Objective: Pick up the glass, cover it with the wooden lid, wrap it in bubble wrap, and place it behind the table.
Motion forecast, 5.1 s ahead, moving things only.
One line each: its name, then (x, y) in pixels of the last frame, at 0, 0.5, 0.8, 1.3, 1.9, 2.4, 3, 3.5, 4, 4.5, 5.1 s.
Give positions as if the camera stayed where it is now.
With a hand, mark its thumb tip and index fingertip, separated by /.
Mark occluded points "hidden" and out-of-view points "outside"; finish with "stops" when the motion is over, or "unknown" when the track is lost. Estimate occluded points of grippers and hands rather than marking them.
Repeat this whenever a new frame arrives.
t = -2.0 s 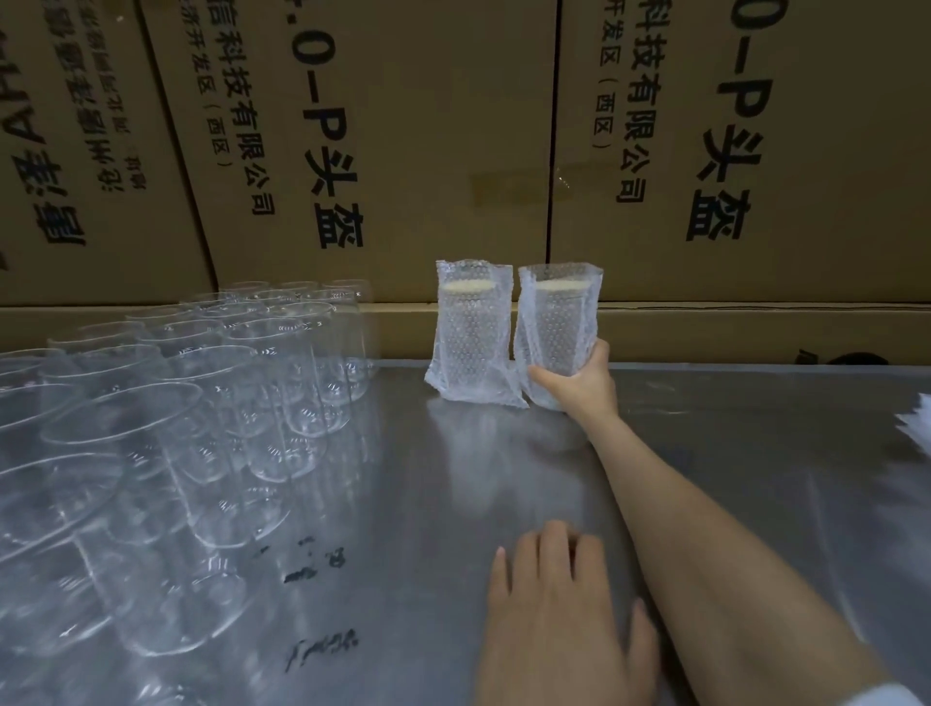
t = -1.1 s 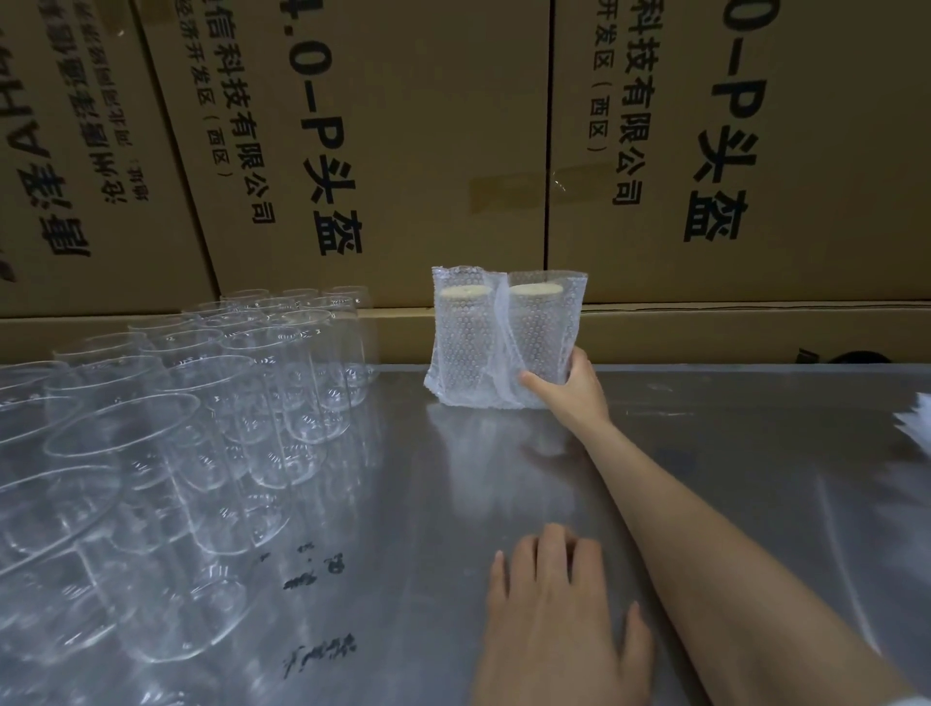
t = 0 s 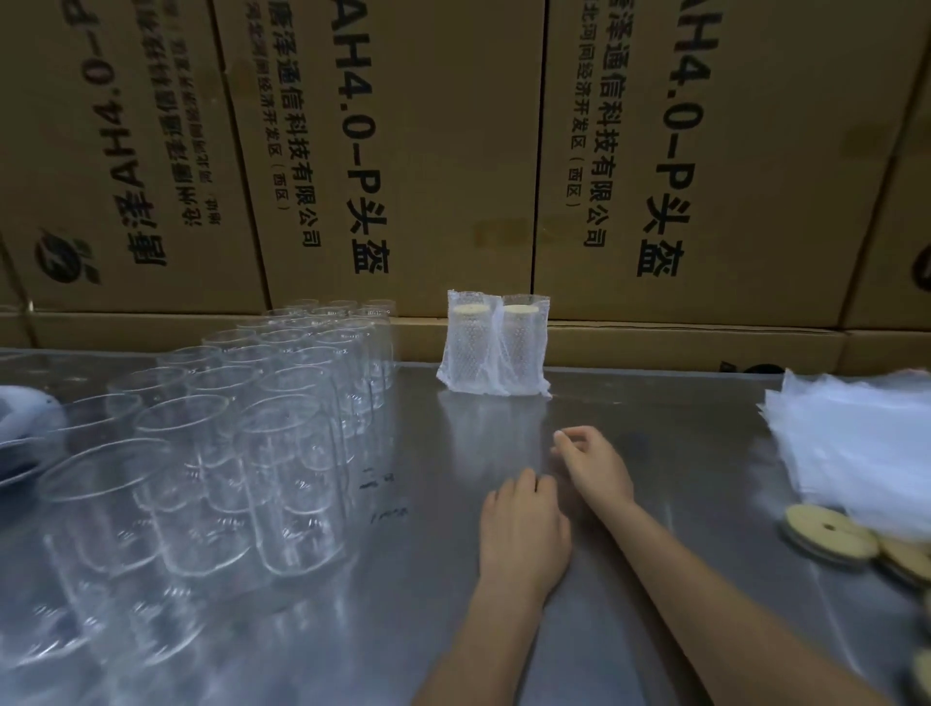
clear drinking glass: (124, 550) (124, 550) (124, 550) (174, 502) (468, 456) (609, 475) (608, 497) (608, 495) (610, 498) (614, 508) (619, 515)
round wooden lid: (829, 533) (829, 533) (829, 533) (829, 533) (829, 533) (829, 533) (829, 533) (801, 525) (704, 546) (662, 423) (660, 456)
left hand: (554, 497)/(549, 488) (601, 660)/(597, 619) (289, 524)/(189, 493) (219, 540)/(64, 578) (564, 586)/(446, 487) (706, 603)/(603, 499) (698, 628)/(580, 500) (695, 632)/(584, 502) (692, 631)/(593, 506) (690, 620)/(602, 513) (689, 616)/(604, 513)
right hand: (555, 433)/(555, 437) (589, 571)/(579, 588) (600, 579)/(589, 598) (600, 581)/(589, 600) (574, 595)/(589, 531) (600, 555)/(648, 487) (735, 498)/(755, 476) (722, 524)/(781, 507) (673, 545)/(677, 528) (615, 427)/(618, 396) (625, 483)/(629, 426)

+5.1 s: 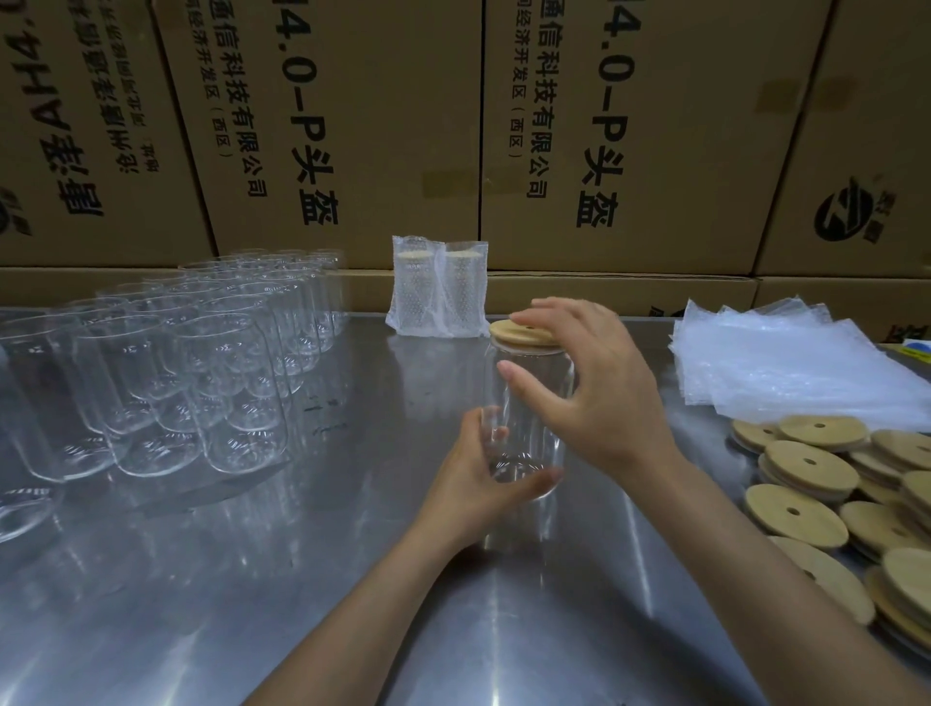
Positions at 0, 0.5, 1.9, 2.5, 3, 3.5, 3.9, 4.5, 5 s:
clear drinking glass: (527, 415) (528, 414) (533, 415) (532, 419) (532, 419) (582, 404) (585, 376) (547, 400) (530, 421)
round wooden lid: (528, 335) (524, 337) (533, 335) (534, 335) (534, 335) (615, 335) (672, 357) (629, 383) (610, 411)
bubble wrap bag: hidden (813, 363) (699, 309) (437, 307) (414, 355) (444, 423) (446, 423) (444, 413) (432, 426)
left hand: (564, 475)/(510, 409) (567, 478)/(512, 419) (561, 474)/(514, 410) (412, 347)/(304, 308) (352, 362)/(337, 371) (487, 464)/(458, 464) (469, 449)/(472, 469) (438, 394)/(451, 395) (488, 396)/(493, 386)
right hand: (504, 361)/(513, 319) (502, 386)/(507, 337) (743, 305)/(722, 289) (595, 296)/(545, 274) (517, 390)/(553, 307) (555, 386)/(629, 322) (631, 350)/(622, 348) (578, 386)/(603, 362) (553, 391)/(583, 393)

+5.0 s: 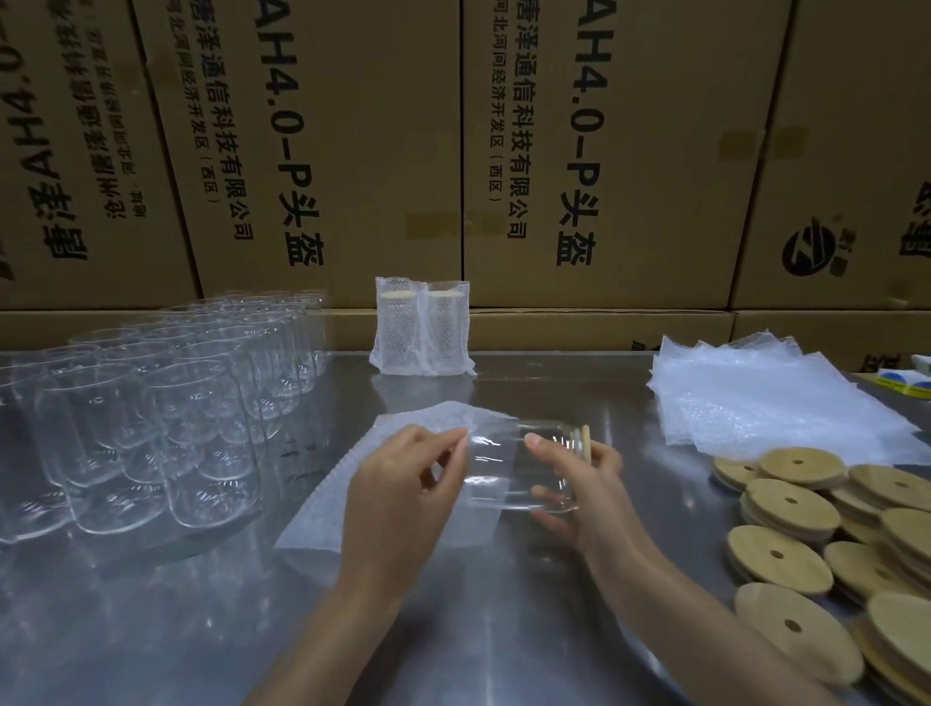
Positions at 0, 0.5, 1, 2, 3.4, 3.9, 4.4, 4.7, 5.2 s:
clear drinking glass: (506, 466) (500, 479) (501, 466) (490, 473) (534, 490) (492, 501) (469, 457) (497, 407) (535, 339)
round wooden lid: (586, 454) (587, 471) hidden hidden (539, 379) (487, 391) (455, 366) (497, 331) (538, 297)
bubble wrap bag: (400, 477) (428, 457) (491, 460) (496, 472) (534, 477) (495, 492) (467, 444) (492, 395) (532, 333)
left hand: (463, 441)/(467, 431) (525, 509)/(515, 417) (387, 392)/(344, 358) (467, 473)/(454, 436) (573, 529)/(554, 439) (523, 474)/(476, 366) (519, 387)/(446, 311) (417, 303)/(402, 282) (469, 446)/(454, 424)
right hand: (528, 435)/(560, 435) (528, 440)/(523, 447) (555, 444)/(520, 429) (548, 445)/(534, 456) (524, 459)/(508, 400) unknown

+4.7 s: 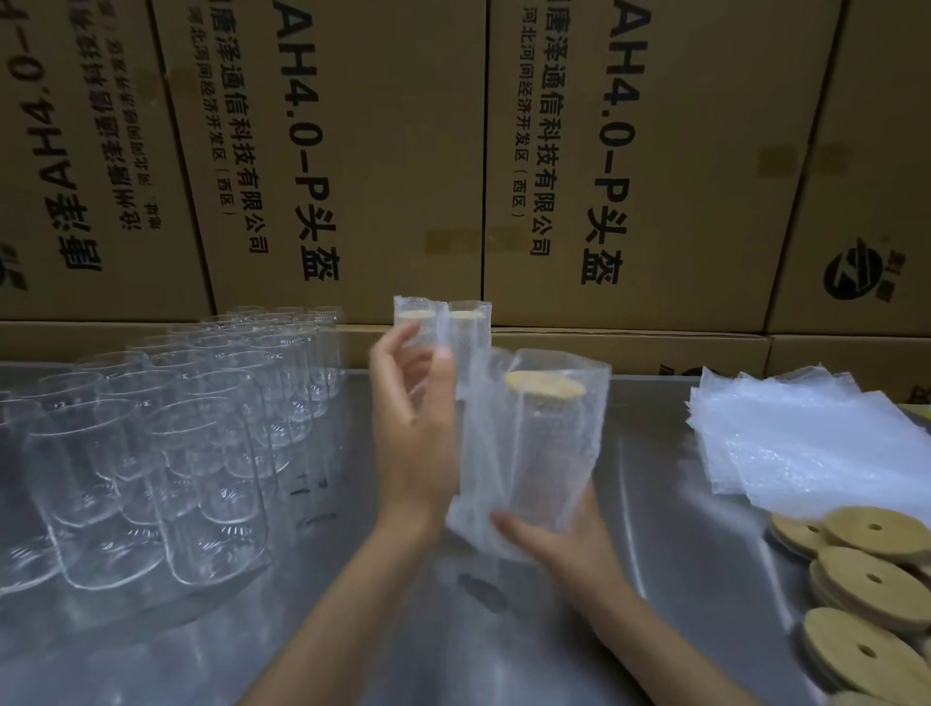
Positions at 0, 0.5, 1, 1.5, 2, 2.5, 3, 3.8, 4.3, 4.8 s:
clear drinking glass: (535, 463) (566, 370) (536, 357) (509, 356) stops
round wooden lid: (544, 386) (578, 328) (543, 320) (508, 318) stops
bubble wrap bag: (532, 451) (564, 364) (535, 352) (510, 351) stops
clear drinking glass: hidden hidden hidden hidden hidden hidden outside outside outside (509, 512)
left hand: (450, 347)/(432, 321) (494, 489)/(477, 462) (503, 513)/(493, 517) (505, 513)/(489, 521) (501, 497)/(493, 473) (480, 485)/(472, 480) (491, 609)/(488, 573) (7, 554)/outside (39, 531)/outside (567, 589)/(488, 490)
right hand: (485, 521)/(536, 450) (533, 392)/(585, 387) (515, 375)/(559, 369) (490, 377)/(529, 360) (488, 379)/(547, 358) (507, 447)/(511, 447) (531, 539)/(527, 556) (544, 557)/(538, 573) (542, 559)/(536, 577) (528, 567)/(531, 501)

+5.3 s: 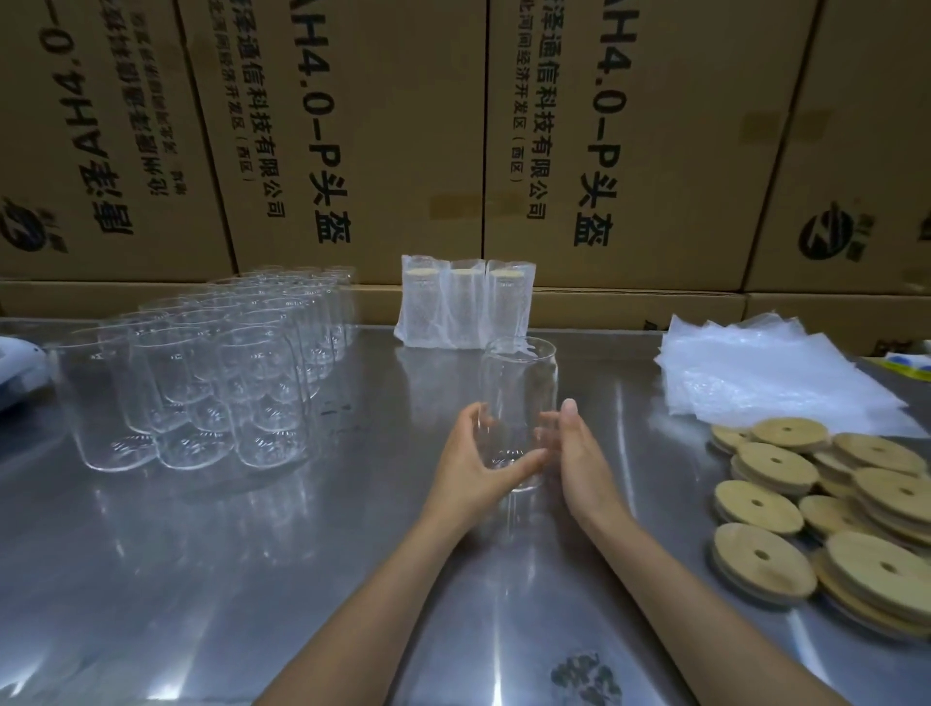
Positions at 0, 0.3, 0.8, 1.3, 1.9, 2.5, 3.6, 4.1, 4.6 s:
clear drinking glass: (516, 412) (518, 415) (521, 417) (525, 418) (528, 418) (523, 421) (535, 418) stops
round wooden lid: (775, 464) (775, 464) (758, 464) (630, 353) (531, 344) (526, 349) (536, 347) stops
bubble wrap bag: hidden hidden hidden hidden hidden (774, 376) (774, 376) (772, 377) (654, 324)
left hand: (545, 458)/(492, 404) (540, 473)/(484, 410) (539, 473)/(493, 414) (542, 476)/(500, 417) (544, 479)/(507, 423) (547, 477)/(506, 423) (550, 477)/(513, 426) (554, 474)/(510, 416) (553, 452)/(493, 391)
right hand: (563, 396)/(531, 418) (639, 443)/(699, 412) (682, 467)/(723, 450) (606, 351)/(623, 338) (516, 346)/(519, 336) (515, 389)/(523, 347) (674, 413)/(678, 408) (741, 378)/(719, 369) (669, 243)/(681, 246)

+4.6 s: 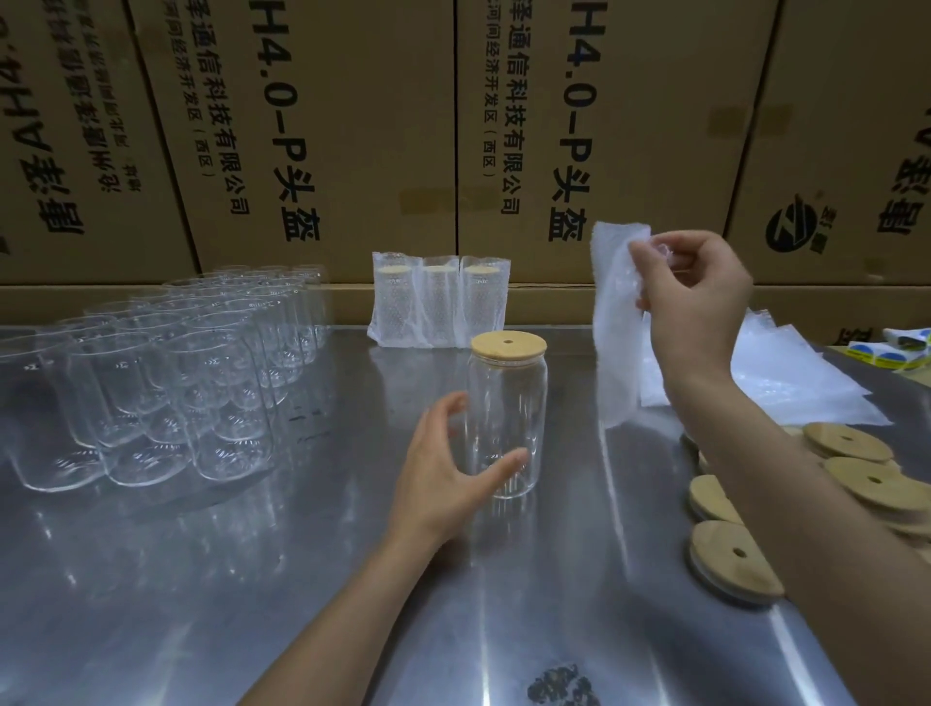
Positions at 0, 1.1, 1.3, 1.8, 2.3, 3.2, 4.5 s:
clear drinking glass: (508, 422) (508, 422) (508, 422) (508, 422) (508, 422) (525, 412) (480, 426)
round wooden lid: (508, 345) (508, 345) (508, 345) (508, 345) (508, 345) (581, 350) (565, 430)
bubble wrap bag: (626, 320) (460, 354) (463, 359) (430, 348) (416, 349) (357, 464) (470, 422)
left hand: (528, 454)/(466, 392) (359, 373)/(382, 390) (369, 377)/(360, 379) (463, 378)/(438, 397) (390, 360)/(398, 336) (419, 449)/(413, 456) (397, 356)/(386, 340)
right hand: (640, 236)/(652, 239) (551, 340)/(534, 362) (531, 349)/(528, 355) (440, 421)/(467, 433) (471, 386)/(475, 400) (533, 367)/(586, 345) (526, 396)/(515, 396)

